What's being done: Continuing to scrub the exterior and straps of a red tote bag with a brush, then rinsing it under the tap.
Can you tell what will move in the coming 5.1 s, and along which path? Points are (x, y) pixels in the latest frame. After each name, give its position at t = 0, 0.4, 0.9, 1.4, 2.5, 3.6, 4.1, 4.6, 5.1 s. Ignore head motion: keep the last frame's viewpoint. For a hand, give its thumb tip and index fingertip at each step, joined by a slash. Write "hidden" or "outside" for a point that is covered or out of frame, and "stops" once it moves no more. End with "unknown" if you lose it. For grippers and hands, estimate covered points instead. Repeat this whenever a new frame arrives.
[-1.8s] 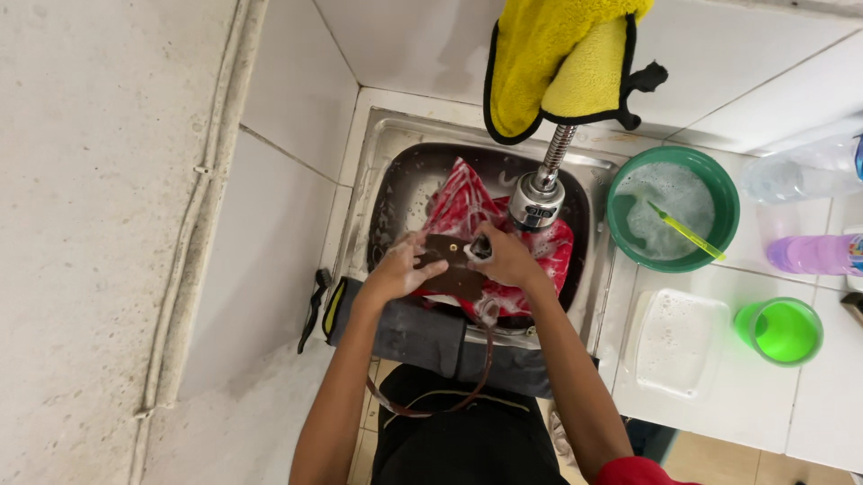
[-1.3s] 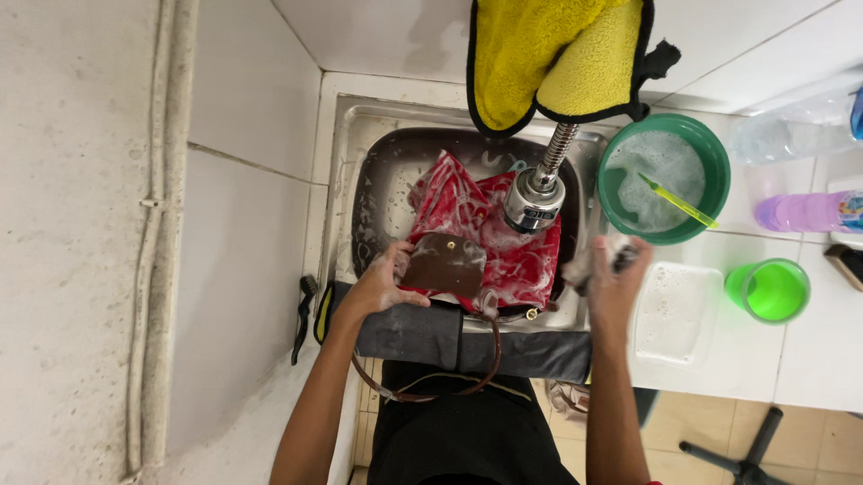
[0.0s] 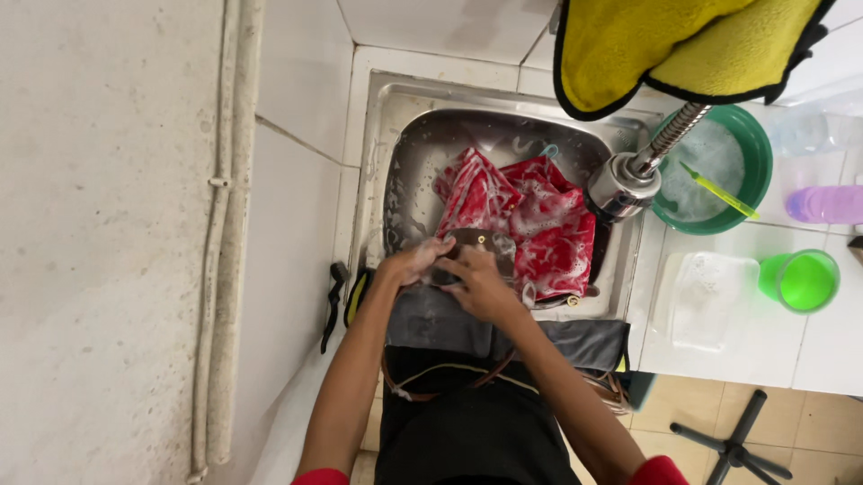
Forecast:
small dark scrub brush with white bristles: (448, 271) (445, 260) (445, 270) (492, 277) (472, 266) (514, 263) (529, 267) (538, 259) (502, 248)
left hand: (466, 242)/(460, 254) (453, 221)/(459, 245) (424, 210)/(458, 255) (442, 209)/(487, 255) (443, 225)/(493, 252) (466, 235)/(473, 247) (486, 254)/(489, 261) (471, 266)/(477, 246) (464, 266)/(468, 259)
right hand: (456, 297)/(442, 271) (451, 283)/(442, 253) (445, 291)/(433, 262) (483, 298)/(474, 269) (452, 282)/(455, 250) (492, 265)/(518, 263) (510, 272)/(539, 264) (513, 262)/(541, 257) (479, 262)/(502, 247)

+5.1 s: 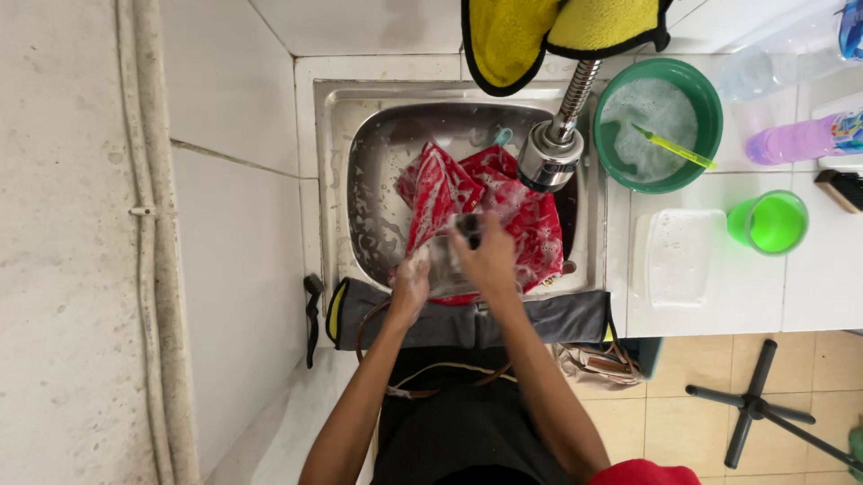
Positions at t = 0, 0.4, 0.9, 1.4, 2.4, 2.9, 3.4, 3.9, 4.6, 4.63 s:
red tote bag with brown leather flap and straps: (477, 220) (477, 217) (478, 213) (479, 213) (479, 214) (475, 214) (369, 246) (271, 313) (263, 294) (263, 293)
small dark scrub brush with white bristles: (468, 233) (478, 239) (442, 241) (446, 239) (451, 272) (537, 253) (566, 100) (530, 159) (487, 227) (488, 223)
left hand: (435, 256)/(439, 249) (432, 247)/(439, 248) (410, 232)/(430, 238) (396, 230)/(439, 231) (429, 232)/(437, 242) (452, 241)/(441, 248) (222, 288)/(222, 287) outside/(38, 373) (8, 390)/(20, 381) (10, 388)/(23, 385)
right hand: (446, 250)/(468, 233) (460, 256)/(489, 233) (429, 255)/(456, 239) (431, 255)/(453, 236) (447, 296)/(434, 269) (546, 242)/(520, 228) (562, 95)/(566, 71) (518, 144)/(506, 133) (494, 185)/(492, 206) (493, 181)/(490, 202)

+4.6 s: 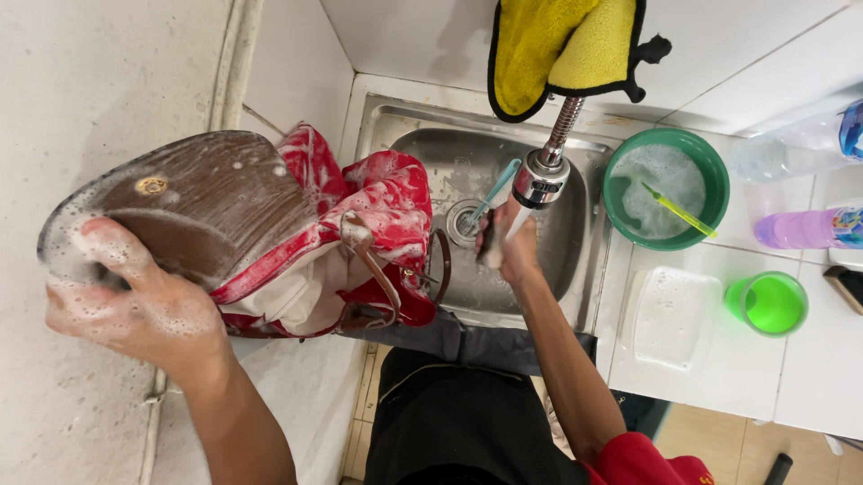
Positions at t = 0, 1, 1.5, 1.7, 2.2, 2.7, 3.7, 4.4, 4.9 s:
red tote bag with brown leather flap and straps: (283, 236) (306, 238) (330, 226) (345, 214) (371, 218) (410, 205) (486, 230) (473, 221) (473, 222)
small dark scrub brush with white bristles: (491, 242) (502, 243) (517, 247) (498, 250) (514, 256) (530, 263) (684, 299) (453, 275) (440, 251)
left hand: (93, 240)/(95, 251) (141, 244)/(181, 268) (222, 240)/(234, 226) (233, 222)/(241, 216) (342, 210)/(314, 245) (462, 212)/(456, 201) (473, 303)/(482, 308) (476, 304)/(452, 259) (437, 285)/(435, 256)
right hand: (502, 206)/(496, 224) (523, 209)/(503, 223) (519, 212)/(538, 182) (485, 244)/(488, 224) (556, 84)/(564, 76) (505, 263)/(517, 259) (666, 305)/(703, 304) (448, 276)/(454, 252) (441, 260)/(447, 237)

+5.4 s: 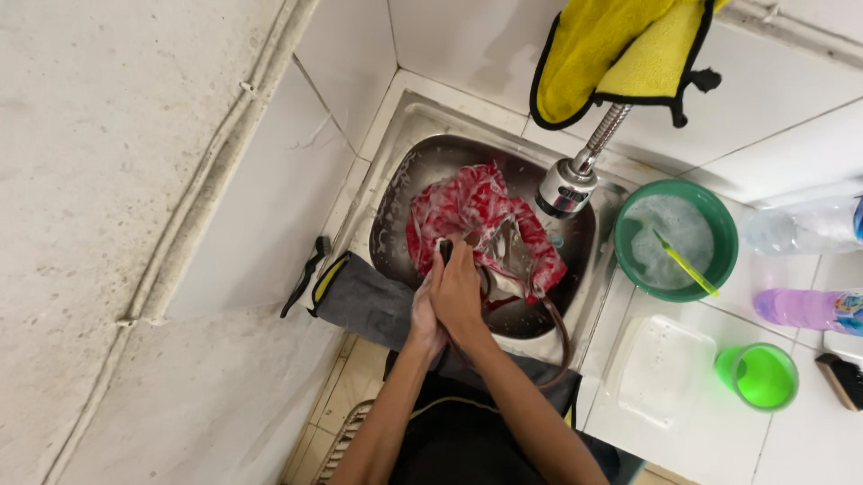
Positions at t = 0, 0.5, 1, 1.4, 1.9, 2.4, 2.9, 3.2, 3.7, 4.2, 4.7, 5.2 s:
red tote bag with brown leather flap and straps: (479, 236) (474, 232) (478, 231) (480, 233) (478, 235) (476, 236) (481, 236) (471, 229) (464, 245) (464, 232) (469, 230) (472, 229)
small dark scrub brush with white bristles: (445, 253) (453, 256) (441, 291) (440, 266) (432, 255) (418, 277) (441, 303) (491, 302) (523, 293) (479, 297) (476, 275) (473, 250)
left hand: (439, 275)/(442, 258) (442, 265)/(450, 254) (397, 235)/(425, 262) (414, 256)/(415, 254) (399, 258)/(403, 273) (371, 255)/(384, 283) (410, 295)/(418, 322) (342, 283)/(364, 308) (350, 278)/(371, 298) (433, 250)/(451, 284) (494, 237)/(515, 274) (445, 238)/(477, 242)
right hand: (436, 278)/(446, 260) (437, 293)/(447, 276) (430, 301)/(435, 282) (419, 271)/(431, 251) (418, 266)/(428, 256) (420, 295)/(427, 272) (441, 314)/(438, 300) (482, 323)/(482, 306) (515, 300)/(517, 288) (472, 302)/(478, 286) (469, 323)/(470, 307) (453, 264)/(484, 249)

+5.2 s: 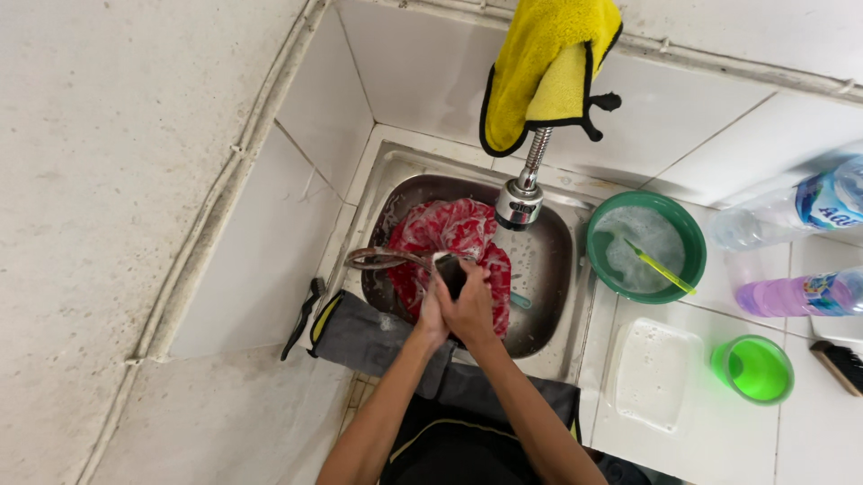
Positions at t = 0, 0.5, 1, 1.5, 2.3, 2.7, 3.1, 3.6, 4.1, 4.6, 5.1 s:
red tote bag with brown leather flap and straps: (448, 256) (441, 261) (432, 268) (438, 257) (434, 261) (433, 257) (432, 258) (432, 255) (448, 243) (448, 255) (450, 260)
small dark scrub brush with white bristles: (450, 275) (404, 288) (376, 337) (428, 324) (468, 261) (438, 293) (430, 295) (487, 279) (470, 305) (510, 323) (479, 343)
left hand: (423, 268)/(454, 268) (380, 290)/(385, 274) (393, 357)/(392, 380) (393, 406)/(369, 436) (396, 416)/(362, 440) (406, 446)/(375, 468) (400, 448)/(368, 471) (345, 384)/(354, 405) (405, 334)/(404, 349) (514, 283)/(509, 260) (481, 331)/(483, 341)
right hand: (434, 290)/(461, 272) (391, 310)/(405, 284) (373, 355)/(378, 324) (425, 332)/(432, 310) (456, 279)/(453, 256) (436, 310)/(435, 286) (425, 310)/(430, 285) (477, 286)/(487, 271) (467, 319)/(469, 304) (502, 332)/(512, 312) (469, 348)/(468, 333)

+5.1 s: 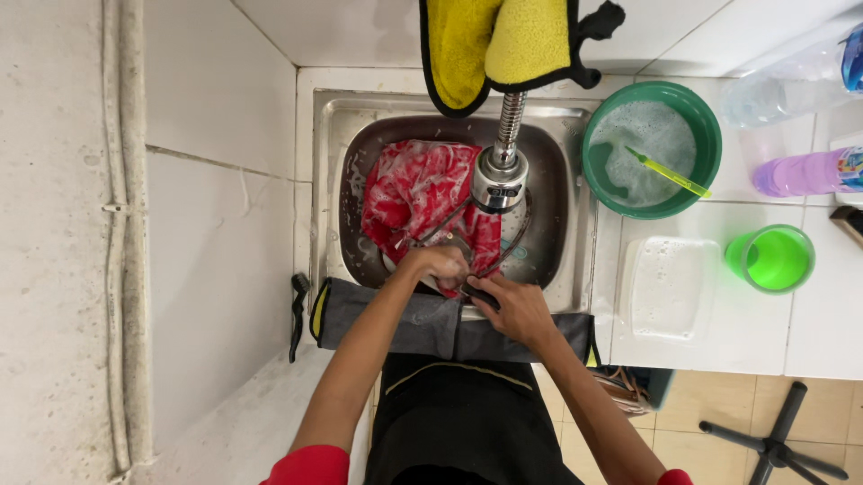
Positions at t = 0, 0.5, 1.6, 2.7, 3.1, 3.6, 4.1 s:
red tote bag with brown leather flap and straps: (430, 209) (431, 211) (448, 215) (433, 201) (427, 207) (427, 198) (434, 198)
small dark scrub brush with white bristles: (480, 295) (482, 295) (663, 287) (431, 244) (407, 243) (424, 241) (411, 244)
left hand: (479, 281)/(484, 286) (485, 285)/(480, 288) (432, 236)/(421, 235) (412, 211)/(410, 231) (403, 206)/(401, 228) (403, 212)/(400, 234) (415, 215)/(414, 230)
right hand: (471, 303)/(467, 287) (469, 306)/(465, 294) (651, 296)/(683, 286) (415, 261)/(420, 234) (398, 256)/(412, 231) (419, 271)/(430, 243) (408, 263)/(414, 234)

